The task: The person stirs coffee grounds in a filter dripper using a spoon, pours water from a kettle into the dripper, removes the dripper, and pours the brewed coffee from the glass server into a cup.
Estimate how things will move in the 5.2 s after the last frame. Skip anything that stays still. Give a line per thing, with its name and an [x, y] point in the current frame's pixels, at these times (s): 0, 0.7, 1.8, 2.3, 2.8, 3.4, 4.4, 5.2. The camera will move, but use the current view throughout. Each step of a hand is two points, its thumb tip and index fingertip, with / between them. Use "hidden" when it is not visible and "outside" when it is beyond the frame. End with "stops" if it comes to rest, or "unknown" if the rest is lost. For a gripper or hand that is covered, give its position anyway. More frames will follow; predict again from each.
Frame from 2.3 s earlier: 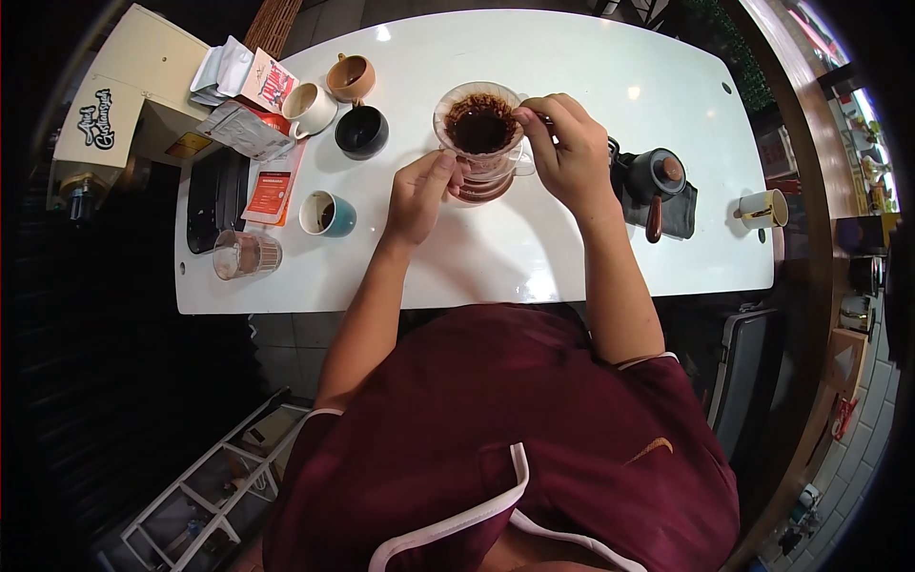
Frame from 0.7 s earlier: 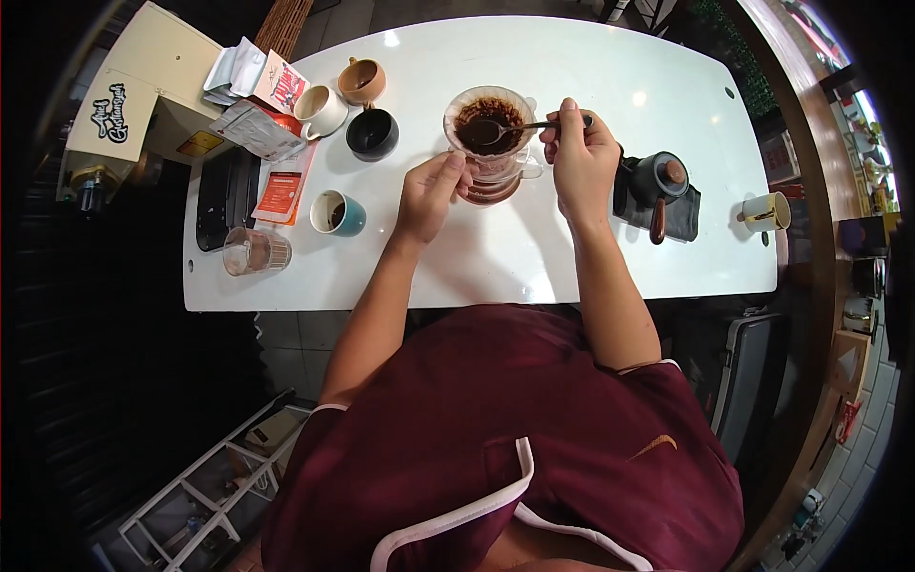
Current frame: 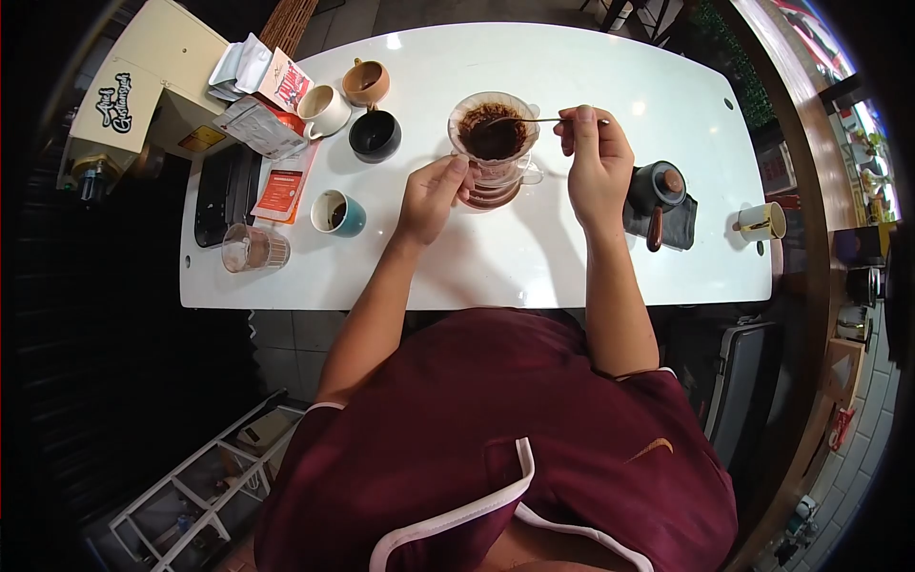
metal spoon: [538, 120] [531, 125] [521, 138] stops
right hand: [584, 109]/[561, 115] [555, 119]/[555, 118] [552, 141]/[541, 138] [551, 139]/[540, 137] [554, 138]/[542, 136] [558, 136]/[545, 134] [547, 137]/[545, 136] [551, 142]/[540, 138]

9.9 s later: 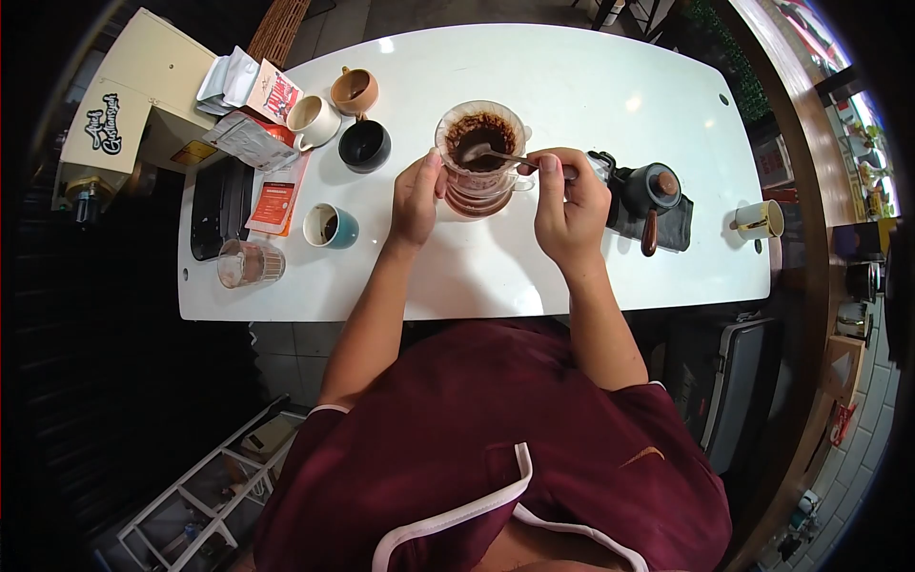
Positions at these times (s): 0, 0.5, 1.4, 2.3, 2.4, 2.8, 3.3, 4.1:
metal spoon: [516, 159] [514, 165] [518, 168] [517, 164] [516, 166] [522, 167] [519, 148] [524, 131]
right hand: [541, 158]/[535, 160] [531, 162]/[532, 165] [535, 163]/[538, 169] [536, 164]/[536, 170] [535, 164]/[535, 169] [545, 161]/[541, 166] [548, 147]/[543, 146] [548, 128]/[545, 129]

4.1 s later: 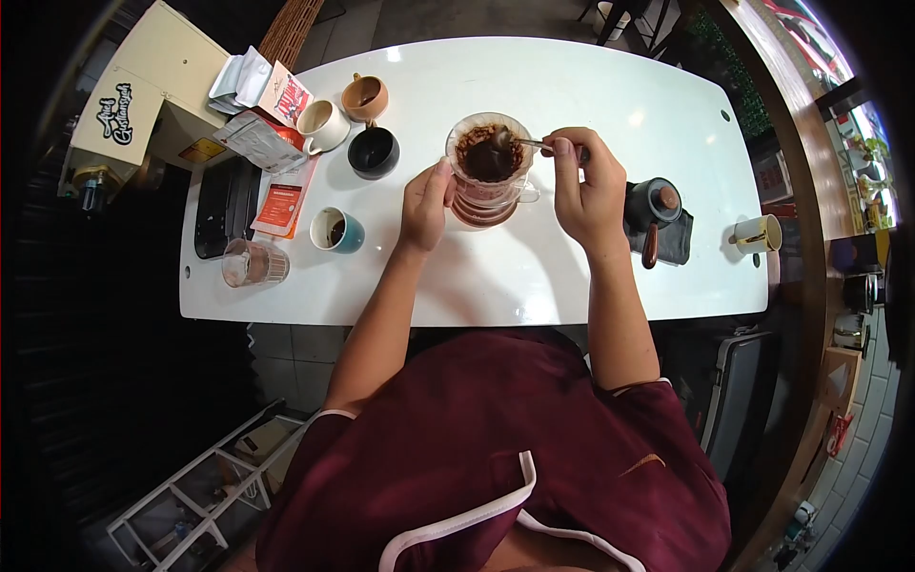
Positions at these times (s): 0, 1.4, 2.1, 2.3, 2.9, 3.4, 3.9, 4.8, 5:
metal spoon: [533, 143] [518, 145] [514, 146] [516, 149] [530, 145] [523, 151] [529, 156] stops
left hand: [438, 163]/[446, 196] [440, 161]/[448, 197] [440, 162]/[446, 195] [440, 162]/[446, 195] [438, 162]/[445, 196] [440, 163]/[447, 195] [441, 164]/[450, 196] [450, 174]/[466, 199] [452, 174]/[469, 199]
right hand: [556, 141]/[554, 143] [558, 141]/[542, 142] [553, 143]/[538, 144] [552, 145]/[539, 146] [553, 144]/[548, 142] [524, 141]/[536, 151] [549, 127]/[549, 154] [569, 130]/[554, 142] [564, 139]/[552, 147]

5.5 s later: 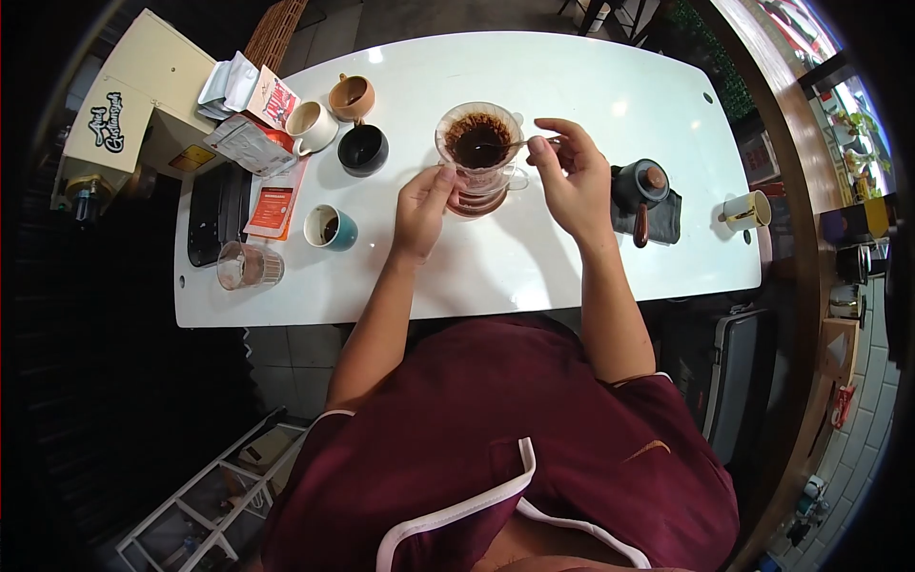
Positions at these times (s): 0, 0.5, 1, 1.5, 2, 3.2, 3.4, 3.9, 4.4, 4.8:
black gooseneck kettle with wooden handle: [642, 184] [642, 184] [644, 187] [641, 132] [598, 105] [621, 111] [621, 95] [563, 73] [614, 90] [564, 70]
left hand: [445, 170]/[459, 184] [448, 173]/[455, 176] [446, 169]/[456, 175] [449, 170]/[456, 174] [445, 173]/[455, 178] [391, 172]/[424, 183] [391, 173]/[428, 187] stops
right hand: [534, 141]/[540, 131] [661, 215]/[672, 224] [644, 210]/[626, 222] [652, 168]/[635, 183] [608, 146]/[592, 159] [644, 157]/[630, 168] [640, 139]/[626, 151] [596, 118]/[585, 140] [638, 132]/[627, 149] [593, 110]/[586, 131]

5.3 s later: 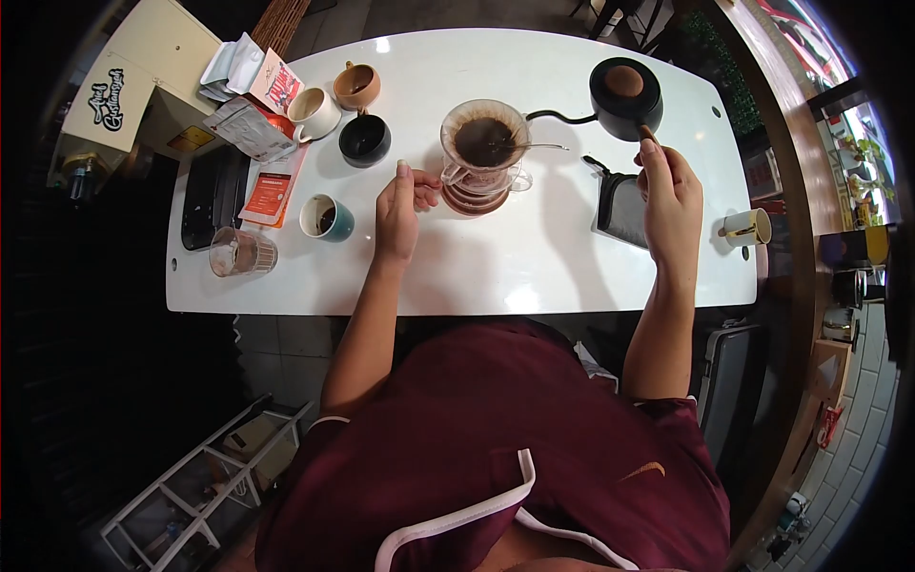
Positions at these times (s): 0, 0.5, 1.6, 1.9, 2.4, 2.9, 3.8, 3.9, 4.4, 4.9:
metal spoon: [528, 146] [528, 146] [528, 146] [528, 146] [528, 146] [528, 146] [507, 148] [507, 143] [529, 153] [542, 124]
black gooseneck kettle with wooden handle: [625, 97] [582, 84] [632, 132] [652, 183] [644, 197] stops
left hand: [398, 165]/[437, 183] [396, 164]/[435, 184] [406, 159]/[441, 180] [408, 157]/[440, 177] [409, 151]/[445, 175] [440, 166]/[459, 189] [445, 161]/[454, 188] [447, 161]/[456, 188] [446, 159]/[457, 187] [438, 153]/[455, 183]
right hand: [646, 145]/[633, 156] [613, 131]/[600, 149] [663, 174]/[643, 188] [663, 219]/[645, 227] [650, 227]/[651, 231] [541, 169]/[548, 139] [520, 148]/[521, 142] [518, 145]/[521, 140] [563, 143]/[548, 148] [579, 126]/[563, 120]

